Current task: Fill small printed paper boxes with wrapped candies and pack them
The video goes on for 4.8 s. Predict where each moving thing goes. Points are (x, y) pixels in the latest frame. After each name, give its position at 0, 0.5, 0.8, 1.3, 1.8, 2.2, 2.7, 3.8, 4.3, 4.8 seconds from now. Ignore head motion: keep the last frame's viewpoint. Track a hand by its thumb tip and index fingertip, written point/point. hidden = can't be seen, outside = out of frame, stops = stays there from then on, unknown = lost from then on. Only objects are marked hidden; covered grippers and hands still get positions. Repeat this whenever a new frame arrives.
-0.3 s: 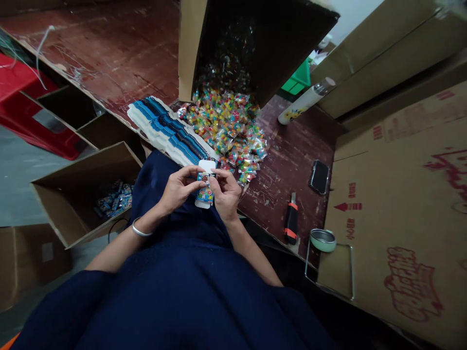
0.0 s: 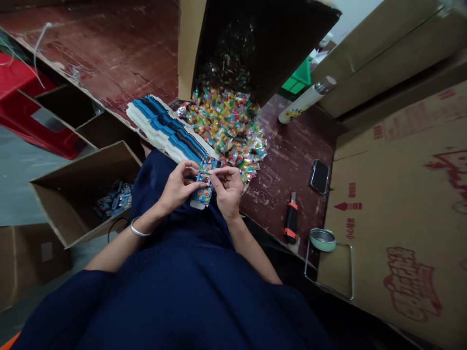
small blue printed paper box: (208, 164) (208, 164) (208, 164) (208, 164) (208, 164) (208, 164) (208, 164) (208, 164) (210, 167) (195, 172)
clear packet of colorful candies: hidden hidden hidden hidden (230, 168) (220, 170) hidden hidden hidden hidden
left hand: (208, 185)/(199, 171) (208, 189)/(206, 170) (208, 189)/(209, 171) (204, 194)/(203, 179) (205, 190)/(207, 184) (209, 192)/(210, 182) (209, 187)/(206, 168) (209, 189)/(208, 174) (146, 159)/(148, 152) (193, 164)/(201, 172)
right hand: (211, 175)/(216, 174) (209, 173)/(214, 178) (213, 175)/(213, 181) (207, 191)/(210, 179) (224, 166)/(226, 166) (227, 168)/(226, 168) (213, 177)/(213, 173) (214, 172)/(216, 181) (203, 183)/(203, 175) (202, 192)/(198, 191)

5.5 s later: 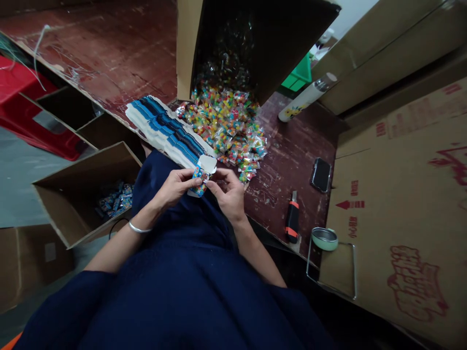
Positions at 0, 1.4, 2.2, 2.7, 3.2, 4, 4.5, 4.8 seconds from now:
small blue printed paper box: (201, 179) (205, 190) (191, 201) (200, 194) (210, 187) (210, 183) (207, 189) (209, 187)
clear packet of colorful candies: hidden hidden (245, 178) (245, 176) (253, 170) hidden hidden hidden
left hand: (206, 182)/(205, 181) (205, 190)/(207, 169) (191, 196)/(197, 185) (199, 196)/(197, 193) (208, 193)/(207, 188) (211, 189)/(207, 167) (213, 189)/(203, 172) (209, 190)/(207, 172)
right hand: (208, 181)/(214, 173) (212, 174)/(216, 177) (240, 183)/(242, 178) (248, 177)/(249, 172) (259, 173)/(260, 172) (218, 178)/(217, 169) (214, 177)/(218, 174) (212, 174)/(217, 176)

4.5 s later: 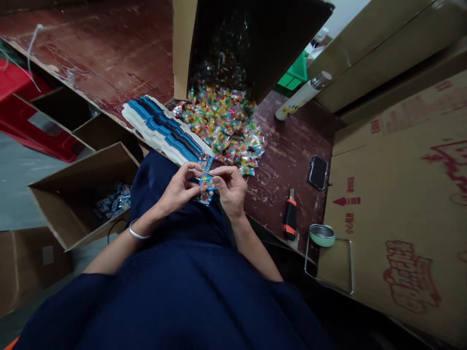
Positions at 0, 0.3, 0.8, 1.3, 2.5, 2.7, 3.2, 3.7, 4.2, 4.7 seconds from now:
small blue printed paper box: (205, 188) (206, 186) (197, 179) hidden hidden hidden hidden hidden hidden hidden
small blue printed paper box: (205, 162) (205, 162) (205, 162) (203, 164) (201, 177) (205, 177) (202, 185) (205, 188) (204, 187) (191, 190)
left hand: (210, 188)/(200, 172) (207, 189)/(205, 171) (194, 179)/(198, 168) (181, 166)/(179, 165) (204, 179)/(196, 168) (206, 183)/(198, 160) (206, 186)/(197, 169) (208, 191)/(204, 169) (204, 184)/(196, 172) (185, 194)/(193, 187)
right hand: (211, 176)/(216, 173) (210, 173)/(214, 175) (216, 171)/(211, 168) (207, 176)/(203, 175) (205, 175)/(207, 178) (209, 173)/(214, 162) (212, 171)/(214, 169) (208, 167)/(213, 173) (213, 177)/(213, 170) (236, 176)/(238, 173)

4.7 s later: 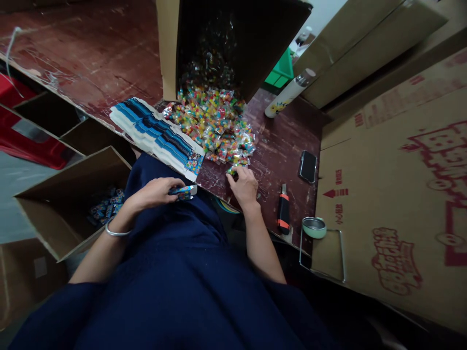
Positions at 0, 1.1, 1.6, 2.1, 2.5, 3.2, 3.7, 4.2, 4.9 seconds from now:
small blue printed paper box: (183, 192) (198, 177) (198, 180) (196, 187) (195, 182) hidden hidden hidden hidden
small blue printed paper box: (193, 163) (193, 163) (193, 163) (193, 163) (193, 163) (193, 166) (185, 162) (183, 176) (190, 176)
clear packet of colorful candies: (233, 171) (206, 174) hidden hidden hidden hidden hidden hidden hidden
left hand: (178, 196)/(186, 188) (194, 184)/(195, 177) (198, 186)/(195, 165) (197, 185)/(189, 169) (194, 185)/(193, 166) (127, 165)/(132, 154) (174, 160)/(181, 168) (183, 181)/(193, 170) (191, 177)/(195, 175)
right hand: (229, 174)/(230, 171) (215, 170)/(212, 174) (203, 177)/(202, 164) (200, 173)/(204, 170) (197, 169)/(202, 172) (187, 181)/(188, 168) (197, 177)/(188, 173) (191, 184)/(195, 158) (198, 175)/(203, 170)

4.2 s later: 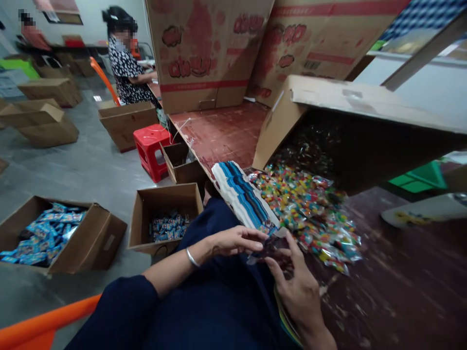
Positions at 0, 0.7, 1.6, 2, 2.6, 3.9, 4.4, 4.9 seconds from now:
small blue printed paper box: (269, 247) (273, 252) (270, 263) (269, 268) (268, 270) (270, 255) (277, 263) (276, 267)
clear packet of colorful candies: hidden hidden hidden hidden (338, 266) (339, 254) hidden hidden
left hand: (264, 251)/(272, 245) (274, 252)/(273, 251) (273, 265)/(274, 251) (272, 263)/(263, 244) (270, 265)/(273, 252) (267, 260)/(264, 249) (276, 268)/(270, 254) (279, 273)/(278, 255)
right hand: (269, 260)/(281, 235) (278, 254)/(282, 251) (283, 254)/(275, 254) (277, 252)/(277, 255) (285, 257)/(277, 260) (348, 253)/(338, 251) (283, 254)/(282, 249) (284, 258)/(288, 260)

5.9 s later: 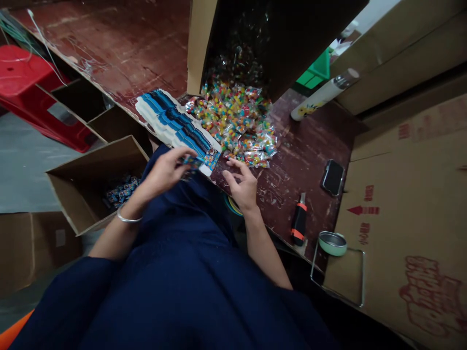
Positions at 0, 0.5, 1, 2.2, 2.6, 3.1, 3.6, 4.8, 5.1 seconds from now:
small blue printed paper box: (210, 159) (210, 159) (207, 179) (213, 183) (210, 184) (211, 188) (201, 202) (218, 176) (219, 185)
left hand: (191, 169)/(196, 159) (199, 163)/(195, 165) (208, 180)/(214, 170) (217, 186)/(209, 170) (213, 185)/(208, 166) (216, 186)/(215, 171) (198, 198)/(208, 186) (218, 184)/(214, 162) (222, 189)/(216, 174)
right hand: (223, 172)/(226, 160) (215, 170)/(211, 169) (206, 186)/(208, 169) (221, 170)/(222, 172) (218, 170)/(222, 171) (218, 175)/(220, 178) (245, 163)/(242, 163) (224, 174)/(224, 165) (221, 176)/(222, 176)

